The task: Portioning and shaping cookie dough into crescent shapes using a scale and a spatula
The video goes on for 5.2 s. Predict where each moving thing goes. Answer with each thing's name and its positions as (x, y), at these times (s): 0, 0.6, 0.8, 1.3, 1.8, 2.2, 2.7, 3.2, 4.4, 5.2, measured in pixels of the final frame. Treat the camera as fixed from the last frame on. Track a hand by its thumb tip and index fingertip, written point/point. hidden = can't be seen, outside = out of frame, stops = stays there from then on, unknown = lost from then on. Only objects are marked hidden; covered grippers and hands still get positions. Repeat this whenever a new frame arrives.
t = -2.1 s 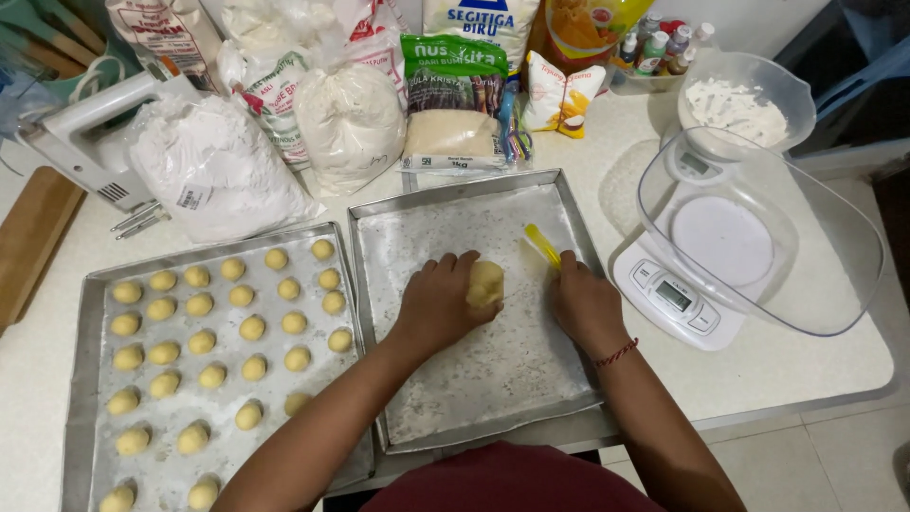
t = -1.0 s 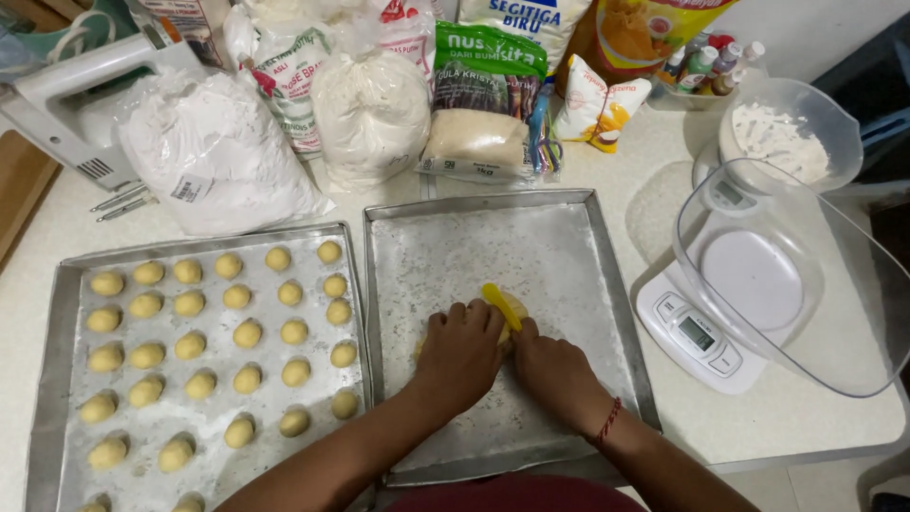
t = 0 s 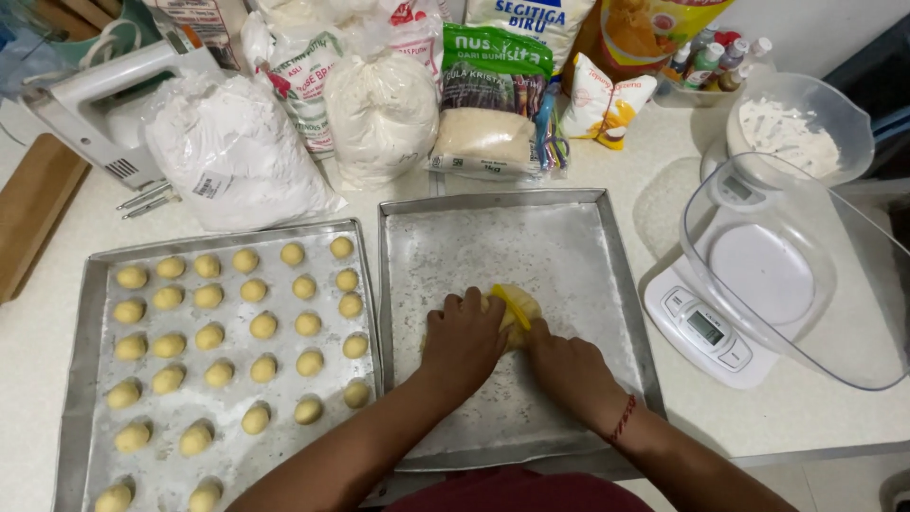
yellow spatula: (515, 310) (510, 314) (520, 304) (526, 303) (509, 306) (516, 314) (509, 295) (530, 316) (483, 310) (487, 313)
large lump of dough: (512, 321) (507, 321) (504, 327) (508, 328) (506, 322) (509, 327) (506, 327) (503, 331) (487, 304) (488, 331)
crescent-shaped dough slice: hidden hidden hidden hidden hidden hidden (521, 293) (551, 268) stops
left hand: (506, 329)/(489, 308) (502, 352)/(501, 326) (498, 351)/(495, 326) (499, 350)/(504, 318) (501, 352)/(501, 329) (499, 339)/(493, 322) (500, 351)/(498, 329) (498, 342)/(491, 319) (491, 347)/(497, 336) (493, 349)/(485, 337)
right hand: (536, 353)/(537, 336) (536, 352)/(535, 335) (537, 337)/(545, 337) (547, 341)/(556, 349) (532, 341)/(538, 344) (544, 350)/(548, 356) (532, 327)/(539, 329) (548, 355)/(550, 352) (502, 350)/(504, 332) (513, 357)/(516, 360)

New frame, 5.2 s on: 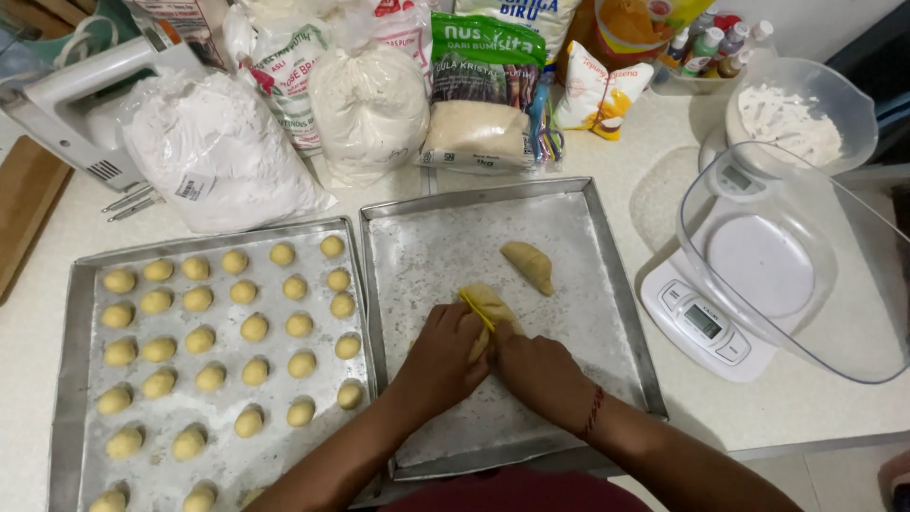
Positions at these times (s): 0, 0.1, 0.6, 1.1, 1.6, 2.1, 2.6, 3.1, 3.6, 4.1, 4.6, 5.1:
yellow spatula: (481, 313) (479, 311) (499, 320) (490, 307) (531, 287) (485, 330) (472, 324) (468, 310) (457, 315) (485, 332) (481, 333) (469, 328)
large lump of dough: (481, 331) (479, 333) (484, 337) (482, 336) (477, 340) (475, 362) (474, 325) (450, 328) (462, 322) (472, 352) (474, 338) (471, 339)
oblong dough slice: hidden hidden (484, 297) (482, 288) (534, 272) (531, 281) stops
left hand: (487, 349)/(478, 338) (485, 350)/(479, 341) (484, 352)/(484, 319) (484, 358)/(485, 336) (485, 359)/(477, 317) (470, 352)/(470, 342) (462, 356)/(474, 343) (463, 363)/(474, 361) (478, 376)/(478, 363) (483, 365)/(466, 331) (479, 361)/(472, 348) (469, 367)/(469, 362)
right hand: (507, 357)/(510, 359) (504, 351)/(506, 349) (521, 367)/(526, 370) (518, 346)/(519, 334) (550, 334)/(557, 336) (495, 371)/(510, 371) (491, 371)/(493, 341) (494, 347)/(499, 344) (480, 358)/(480, 334) (511, 369)/(518, 381) (508, 378)/(509, 363) (499, 368)/(499, 352)

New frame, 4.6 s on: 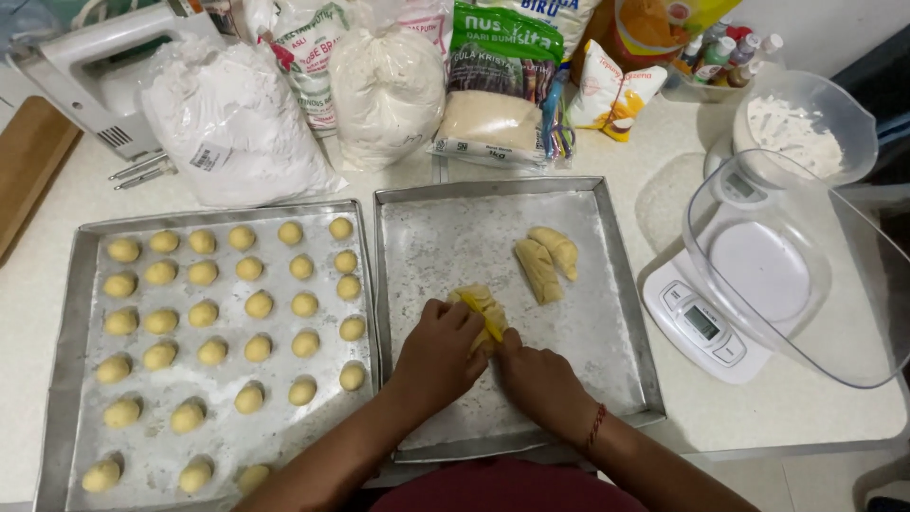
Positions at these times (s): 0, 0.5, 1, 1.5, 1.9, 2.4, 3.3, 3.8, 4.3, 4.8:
yellow spatula: (485, 319) (474, 314) (515, 299) (478, 305) (470, 300) (480, 309) (493, 319) (528, 280) (479, 327) (466, 315)
large lump of dough: (479, 323) (478, 323) (481, 327) (475, 326) (474, 321) (478, 325) (482, 329) (474, 337) (477, 348) (472, 327)
wedge-shaped dough slice: hidden hidden hidden hidden hidden hidden (487, 296) (496, 250) (505, 258) (505, 258)
left hand: (484, 345)/(477, 332) (474, 351)/(475, 345) (476, 354)/(462, 302) (482, 341)/(466, 309) (476, 342)/(470, 317) (479, 344)/(471, 317) (478, 338)/(466, 316) (483, 363)/(466, 311) (471, 347)/(472, 340) (464, 348)/(470, 344)
right hand: (510, 364)/(511, 350) (502, 354)/(502, 339) (541, 320)/(548, 337) (502, 342)/(508, 347) (497, 335)/(501, 333) (508, 348)/(508, 343) (523, 360)/(525, 359) (547, 323)/(548, 326) (504, 372)/(509, 359) (487, 359)/(489, 338)

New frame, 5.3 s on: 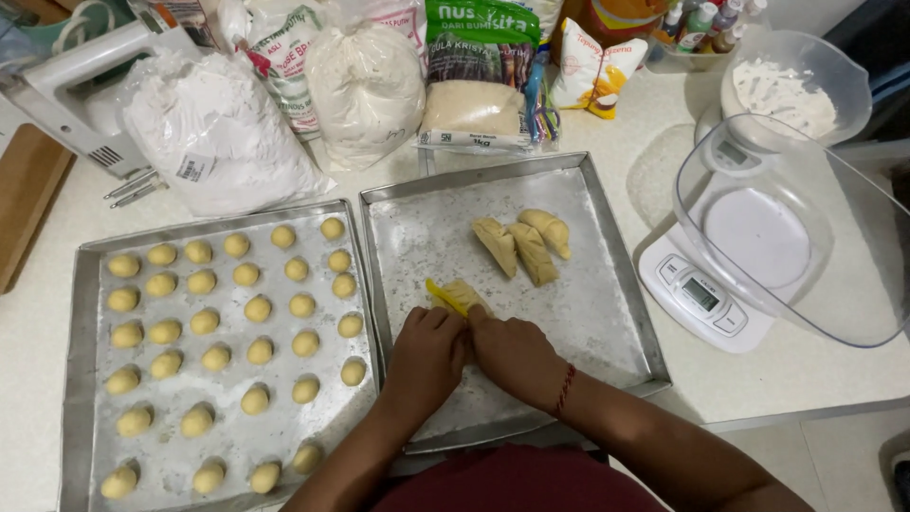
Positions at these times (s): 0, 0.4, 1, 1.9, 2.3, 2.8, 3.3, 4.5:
yellow spatula: (451, 300) (459, 301) (459, 304) (463, 311) (478, 315) (538, 259) (458, 325) (437, 310)
large lump of dough: (454, 307) (455, 317) (459, 326) (461, 330) (466, 330) (454, 336) (454, 350) (437, 329)
ridged dough slice: hidden hidden hidden hidden (468, 298) (482, 273) stops
left hand: (460, 334)/(463, 336) (469, 336)/(461, 332) (466, 345)/(460, 346) (466, 351)/(464, 348) (463, 349)/(461, 344) (451, 358)/(449, 321) (449, 345)/(441, 348) (444, 362)/(452, 348)
right hand: (478, 338)/(485, 338) (492, 331)/(496, 330) (489, 341)/(491, 338) (499, 343)/(497, 338) (519, 350)/(516, 348) (551, 294)/(562, 295) (485, 366)/(491, 353) (465, 350)/(465, 332)

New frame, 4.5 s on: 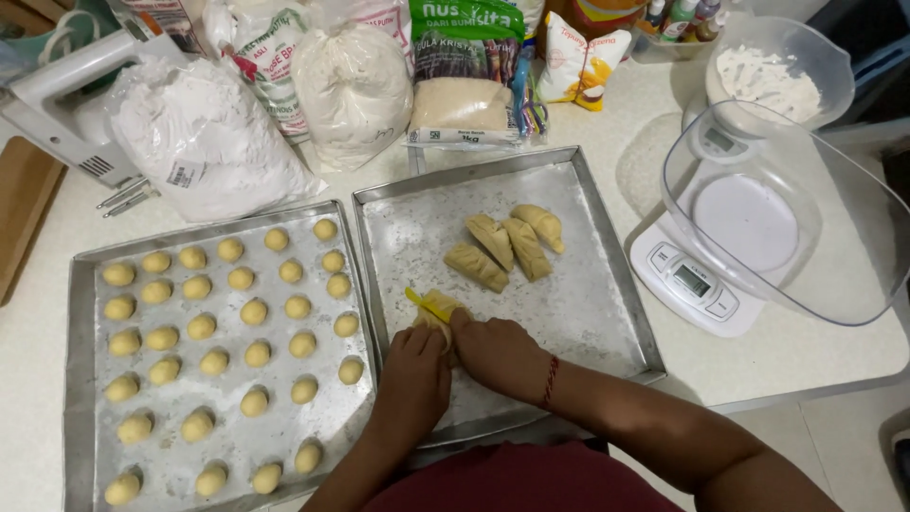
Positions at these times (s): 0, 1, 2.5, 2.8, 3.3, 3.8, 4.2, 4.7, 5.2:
yellow spatula: (432, 307) (442, 312) (525, 260) (522, 253) (530, 276) (541, 285) (541, 285) (531, 279) (528, 274)
large lump of dough: (432, 326) (440, 333) (444, 317) (443, 312) (442, 311) (450, 337) (428, 255) (415, 250) (415, 250)
narrow dough strip: hidden (449, 302) (485, 307) (485, 307) (485, 307) (475, 302) (466, 298) (482, 331) (462, 309)
left hand: (440, 357)/(447, 344) (443, 358)/(450, 349) (470, 359)/(422, 295) (463, 335)/(430, 304) (470, 324)/(457, 303) (487, 340)/(473, 343) (441, 282)/(424, 246) (473, 333)/(463, 303) (476, 343)/(448, 295)
right hand: (461, 345)/(461, 327) (475, 346)/(470, 322) (532, 292)/(538, 306) (535, 288)/(545, 301) (521, 297)/(520, 259) (456, 345)/(433, 312) (476, 317)/(468, 280) (547, 297)/(559, 269) (541, 306)/(545, 294)

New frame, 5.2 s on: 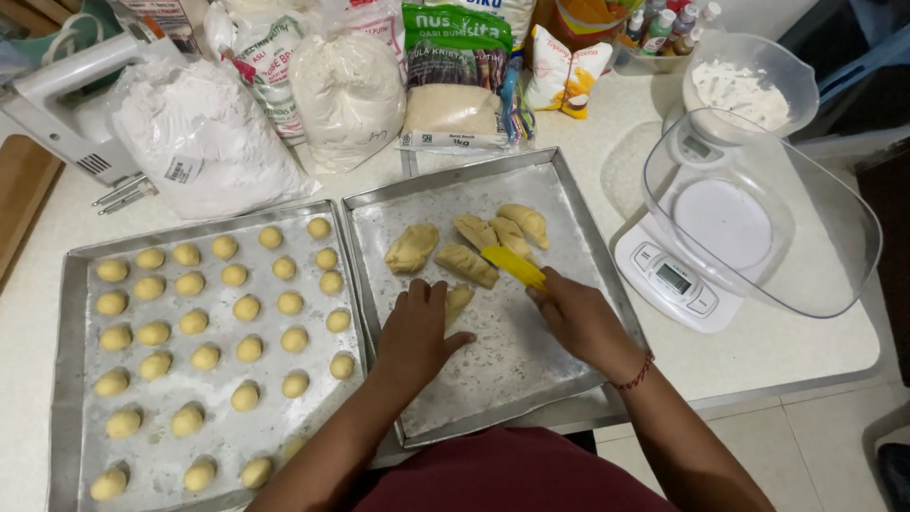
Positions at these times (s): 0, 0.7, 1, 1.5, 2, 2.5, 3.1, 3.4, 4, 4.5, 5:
yellow spatula: (520, 269) (467, 301) (459, 303) (457, 296) (459, 311) (448, 312) (441, 313) (480, 327) (515, 227) (531, 222) (532, 224)
narrow dough strip: (456, 303) (456, 314) (458, 312) (459, 310) (446, 324) (447, 324) (445, 327) (446, 334) hidden hidden hidden
left hand: (469, 336)/(442, 290) (462, 326)/(444, 305) (461, 326)/(447, 307) (457, 326)/(443, 315) (453, 342)/(430, 330) (451, 339)/(440, 334) (445, 341)/(437, 333) (431, 351)/(430, 335) (468, 320)/(464, 286) (460, 306)/(461, 279) (426, 270)/(426, 238)
right hand: (533, 300)/(537, 290) (495, 333)/(498, 335) (488, 338)/(490, 337) (484, 331)/(488, 330) (479, 343)/(489, 334) (480, 346)/(477, 326) (480, 347)/(473, 325) (526, 349)/(515, 335) (524, 251)/(534, 266) (533, 249)/(544, 264) (534, 251)/(549, 267)

